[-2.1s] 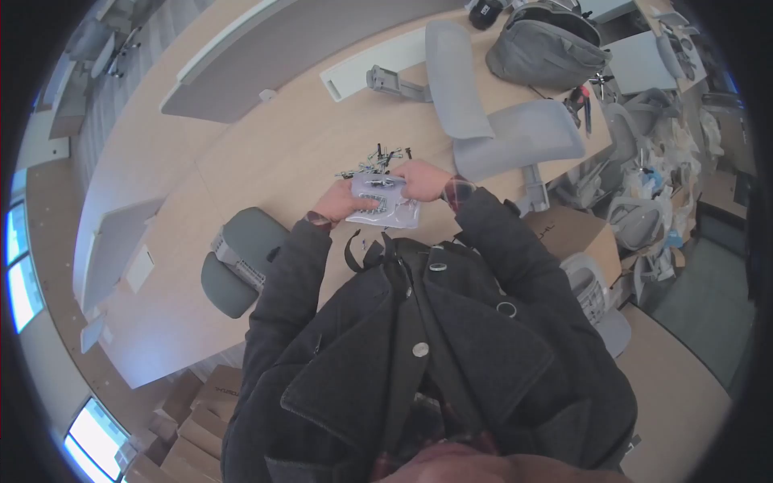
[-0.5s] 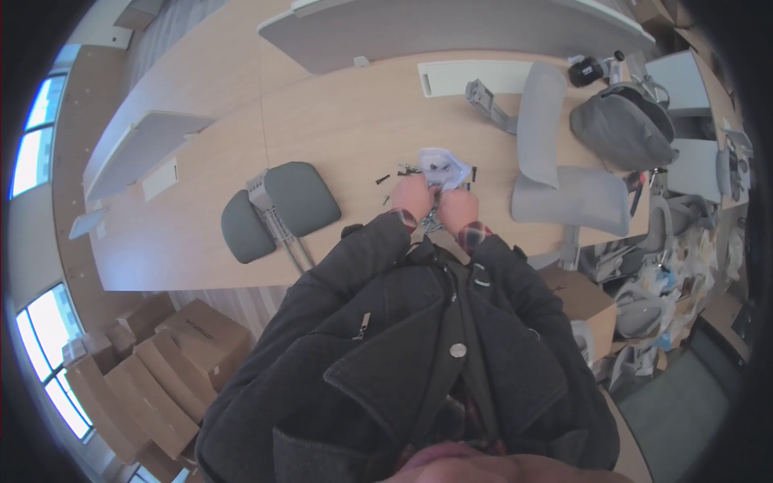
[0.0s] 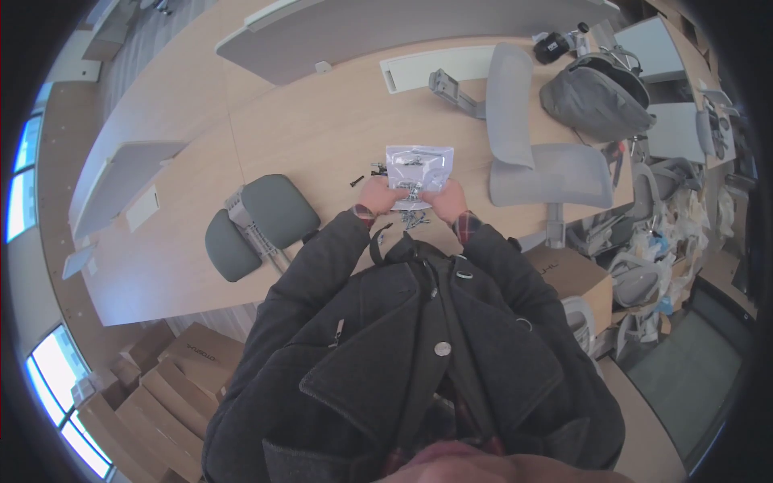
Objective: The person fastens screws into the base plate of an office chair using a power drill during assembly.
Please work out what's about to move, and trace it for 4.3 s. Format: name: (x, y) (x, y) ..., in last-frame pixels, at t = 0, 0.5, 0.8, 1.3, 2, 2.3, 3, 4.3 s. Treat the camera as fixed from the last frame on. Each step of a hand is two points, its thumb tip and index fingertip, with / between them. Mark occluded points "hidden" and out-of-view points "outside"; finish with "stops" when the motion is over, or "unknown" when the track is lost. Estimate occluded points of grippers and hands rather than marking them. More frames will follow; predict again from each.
left hand: (411, 190)/(404, 193) (402, 183)/(393, 188) (395, 176)/(396, 182) (399, 177)/(408, 174) (400, 170)/(405, 166) (396, 166)/(407, 160) (382, 191)/(391, 181) (383, 233)/(379, 227)
right hand: (417, 193)/(423, 185) (404, 187)/(416, 195) (421, 182)/(425, 176) (413, 190)/(417, 179) (420, 185)/(425, 176) (431, 182)/(424, 164) (607, 3)/outside (461, 305)/(461, 303)

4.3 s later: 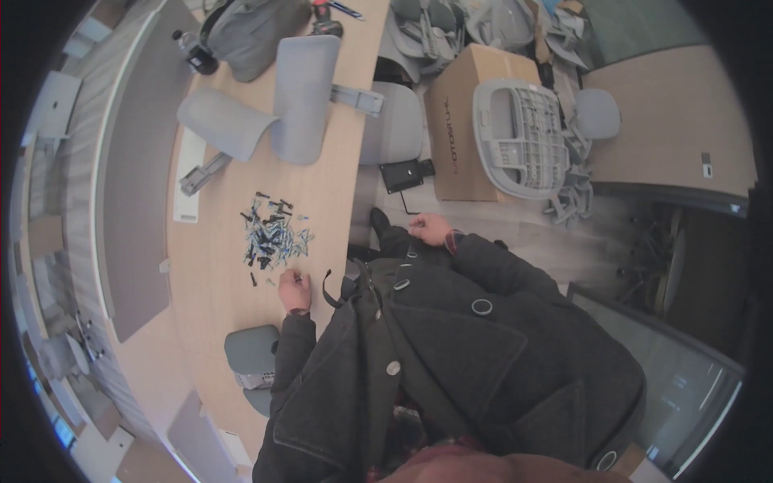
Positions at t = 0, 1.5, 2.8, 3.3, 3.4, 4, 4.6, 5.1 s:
black and red cordless drill: (324, 21) (324, 27) (581, 191) (581, 213) (575, 222) (603, 190) (592, 142) (585, 138)
handful of black screws: (297, 277) hidden hidden hidden hidden hidden (547, 133) (544, 134)
left hand: (307, 276)/(301, 277) (318, 48)/(321, 15) (582, 200)/(569, 188) (583, 230)/(566, 226) (578, 239)/(563, 230) (566, 180)/(556, 173) (554, 135)/(544, 128) (547, 135)/(544, 133)
right hand: (407, 231)/(409, 228) (488, 267)/(479, 275) (570, 207)/(557, 186) (569, 229)/(560, 213) (567, 241)/(555, 223) (598, 206)/(596, 200) (590, 150)/(589, 151) (585, 147)/(585, 148)

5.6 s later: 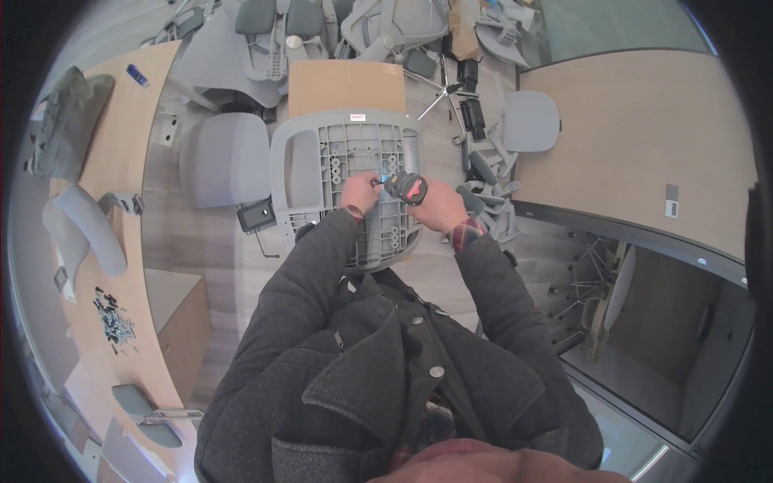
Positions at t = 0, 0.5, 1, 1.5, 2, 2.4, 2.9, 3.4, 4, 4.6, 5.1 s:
black and red cordless drill: (406, 188) (411, 189) (433, 184) (430, 161) (418, 154) (407, 151) (416, 152) (433, 160) (421, 150) (377, 161) (370, 149)
handful of black screws: (374, 181) (376, 183) (373, 169) (370, 155) (373, 157) (375, 157) hidden hidden hidden hidden hidden
left hand: (376, 186)/(377, 183) (378, 187)/(377, 186) (378, 184)/(375, 182) (375, 160)/(369, 152) (376, 159)/(374, 153) (374, 160)/(372, 154) (376, 162)/(374, 164) (354, 185)/(349, 183) (301, 162)/(310, 164) (345, 161)/(349, 164) (341, 159)/(343, 161)
right hand: (415, 205)/(417, 196) (421, 203)/(422, 193) (433, 205)/(431, 188) (429, 178)/(438, 182) (426, 169)/(434, 170) (424, 166)/(416, 153) (430, 170)/(426, 158) (430, 184)/(436, 181) (417, 170)/(424, 172) (392, 173)/(387, 156) (396, 161)/(386, 152)

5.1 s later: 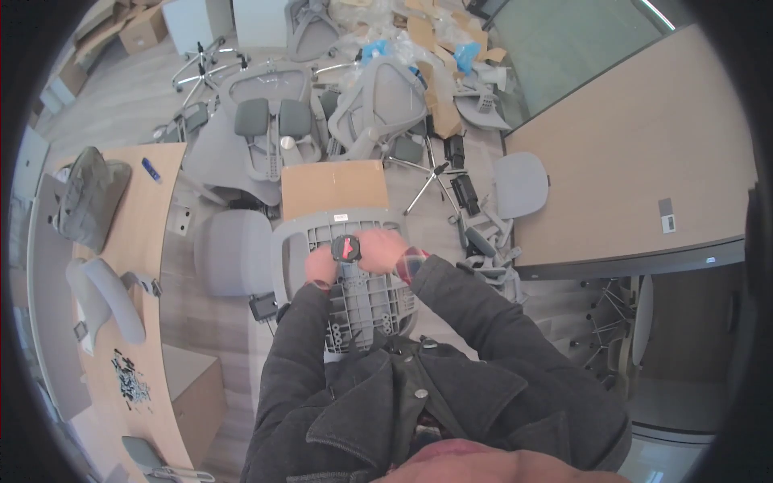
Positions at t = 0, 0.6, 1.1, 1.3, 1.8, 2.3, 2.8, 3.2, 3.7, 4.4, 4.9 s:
black and red cordless drill: (347, 249) (356, 247) (412, 253) (402, 266) (380, 276) (358, 281) (361, 279) (383, 268) (388, 270) (279, 320) (239, 328)
left hand: (331, 256)/(333, 258) (333, 258)/(334, 259) (326, 279)/(316, 288) (309, 273)/(315, 279) (344, 285)/(339, 281) (341, 283)/(343, 286) (340, 283)/(343, 283) (341, 275)/(341, 277) (319, 275)/(318, 259) (203, 468)/(214, 471) (192, 463)/(210, 477)
right hand: (369, 257)/(361, 250) (374, 263)/(369, 250) (404, 281)/(403, 270) (399, 288)/(403, 280) (382, 290)/(390, 292) (376, 288)/(366, 280) (377, 292)/(370, 277) (390, 293)/(385, 276) (388, 292)/(364, 280) (293, 335)/(266, 324) (252, 344)/(240, 334)

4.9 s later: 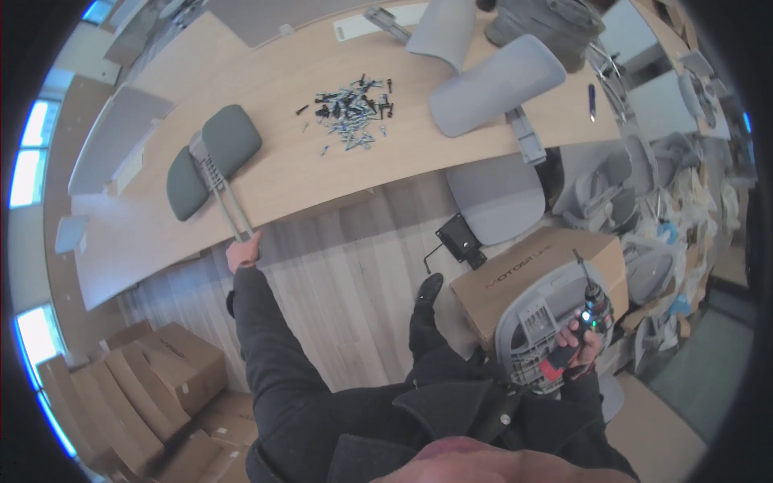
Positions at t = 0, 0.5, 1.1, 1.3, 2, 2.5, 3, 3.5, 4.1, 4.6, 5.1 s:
black and red cordless drill: (592, 318) (593, 327) (629, 395) (631, 403) (642, 402) (642, 383) (630, 352) (626, 355) (598, 394) (578, 396) (582, 395)
twin-pad green lumbar support with grey stem: (211, 169) (271, 200) (626, 348) (633, 360) (628, 357) (634, 348) (619, 322) (615, 320) stops
left hand: (265, 226)/(248, 249) (302, 298)/(297, 306) (534, 405)/(525, 407) (547, 406)/(539, 408) (599, 371)/(595, 340) (578, 381)/(577, 351) (562, 373)/(575, 347) (553, 368)/(570, 343) stops
right hand: (585, 336)/(576, 313) (592, 350)/(585, 327) (619, 398)/(626, 381) (623, 408)/(627, 392) (631, 407)/(633, 395) (635, 386)/(635, 377) (623, 354)/(622, 346) (620, 357)/(619, 347) (591, 400)/(591, 384) (570, 402)/(569, 390) (573, 402)/(572, 390)

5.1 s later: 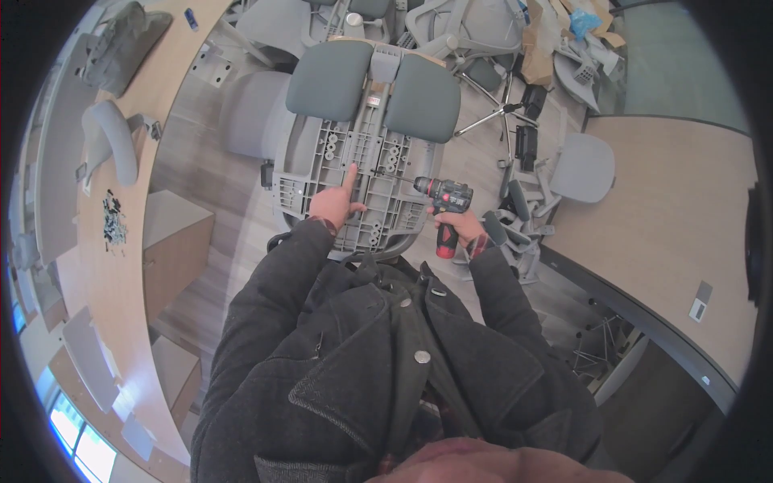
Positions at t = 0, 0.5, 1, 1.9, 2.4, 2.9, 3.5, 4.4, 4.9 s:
black and red cordless drill: (448, 197) (406, 182) (391, 182) (386, 182) (387, 187) (429, 168) (441, 192) stops
left hand: (364, 208)/(352, 168) (364, 207)/(353, 167) (360, 209)/(351, 167) (361, 210)/(353, 167) (360, 209)/(352, 167) (357, 177)/(362, 176) (370, 179)/(372, 174) (356, 161)/(366, 161) (362, 164)/(370, 161)
right hand: (436, 216)/(430, 202) (425, 193)/(423, 188) (413, 189)/(404, 184) (417, 187)/(406, 183) (418, 181)/(405, 179) (425, 189)/(434, 176) (431, 216)/(430, 203) (422, 220)/(428, 204) (426, 220)/(427, 202)

